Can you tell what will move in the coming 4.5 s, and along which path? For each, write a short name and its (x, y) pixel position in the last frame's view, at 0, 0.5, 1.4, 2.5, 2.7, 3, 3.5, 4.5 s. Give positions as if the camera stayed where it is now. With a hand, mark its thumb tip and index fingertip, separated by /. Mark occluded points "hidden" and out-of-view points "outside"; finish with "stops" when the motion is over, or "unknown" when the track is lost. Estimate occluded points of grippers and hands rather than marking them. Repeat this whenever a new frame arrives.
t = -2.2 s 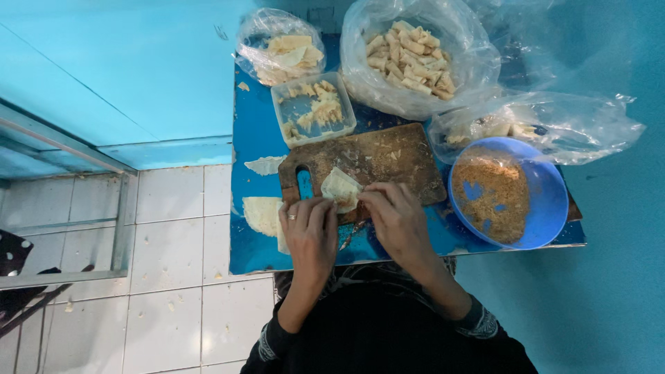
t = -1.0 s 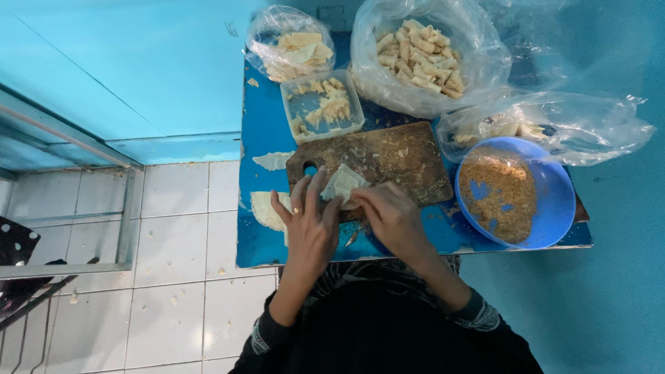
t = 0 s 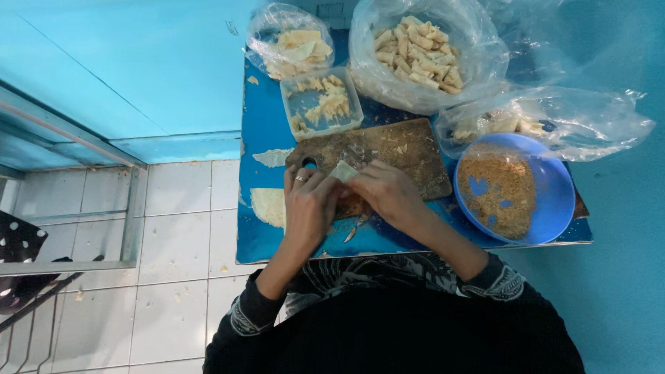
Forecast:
thin pale spring roll wrapper: (343, 173) (343, 171) (342, 170) (358, 160) hidden hidden hidden hidden
left hand: (339, 190)/(337, 184) (339, 187)/(335, 182) (335, 186)/(335, 180) (317, 205)/(328, 192) (321, 203)/(329, 192) (327, 194)/(324, 188) (335, 189)/(323, 183) (329, 190)/(323, 189)
right hand: (352, 192)/(350, 184) (353, 193)/(353, 184) (348, 180)/(348, 172) (365, 160)/(371, 155) (428, 83)/(430, 76) (496, 114)/(497, 80) (492, 214)/(494, 184) (368, 189)/(356, 176)

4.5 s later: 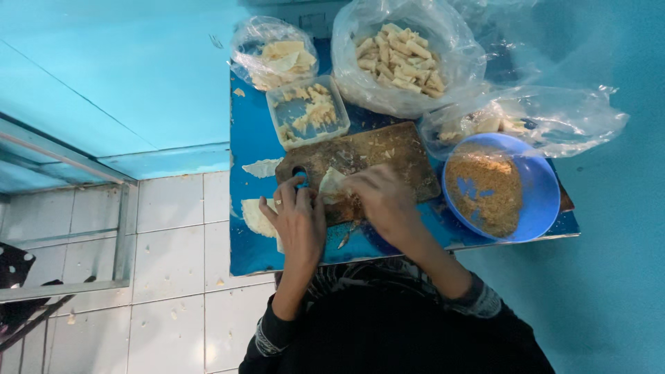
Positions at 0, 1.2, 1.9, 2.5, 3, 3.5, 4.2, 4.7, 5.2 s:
left hand: (319, 197)/(313, 197) (328, 193)/(325, 192) (328, 195)/(325, 194) (324, 196)/(321, 192) (324, 197)/(321, 192) (324, 187)/(321, 181) (328, 188)/(325, 182) (324, 190)/(321, 177) (305, 197)/(306, 170)
right hand: (357, 194)/(345, 183) (348, 187)/(345, 179) (339, 188)/(339, 176) (335, 192)/(334, 185) (336, 184)/(332, 181) (335, 182)/(336, 178) (338, 186)/(340, 180) (337, 183)/(342, 179) (329, 166)/(334, 161)

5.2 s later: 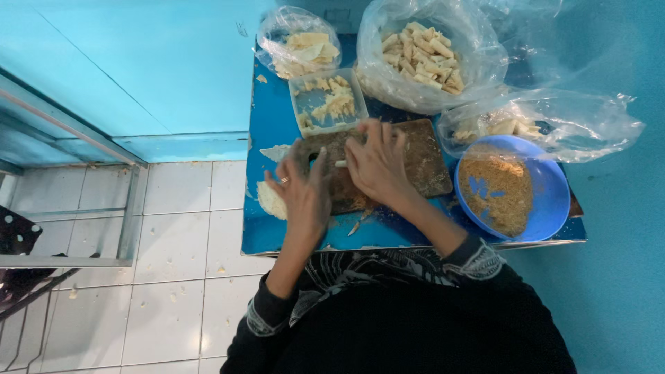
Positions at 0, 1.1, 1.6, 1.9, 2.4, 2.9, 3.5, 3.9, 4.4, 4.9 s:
thin pale spring roll wrapper: (342, 163) (437, 32) (364, 142) (435, 46) hidden hidden hidden hidden hidden hidden
thin pale spring roll wrapper: hidden hidden hidden (288, 207) (289, 208) (369, 159) (345, 175) (345, 177) (338, 180) (349, 176)
left hand: (322, 181)/(326, 154) (286, 198)/(273, 184) (299, 189)/(285, 170) (264, 191)/(258, 181) (271, 207)/(263, 197) (276, 200)/(270, 189) (346, 204)/(335, 193) (348, 206)/(334, 194) (351, 209)/(333, 195) (353, 209)/(338, 194)
right hand: (347, 152)/(353, 149) (437, 42)/(444, 26) (377, 138)/(366, 138) (429, 60)/(432, 36) (291, 206)/(297, 196) (372, 161)/(371, 151) (338, 134)/(332, 114) (335, 130)/(338, 123) (350, 173)/(337, 158) (377, 170)/(357, 145)

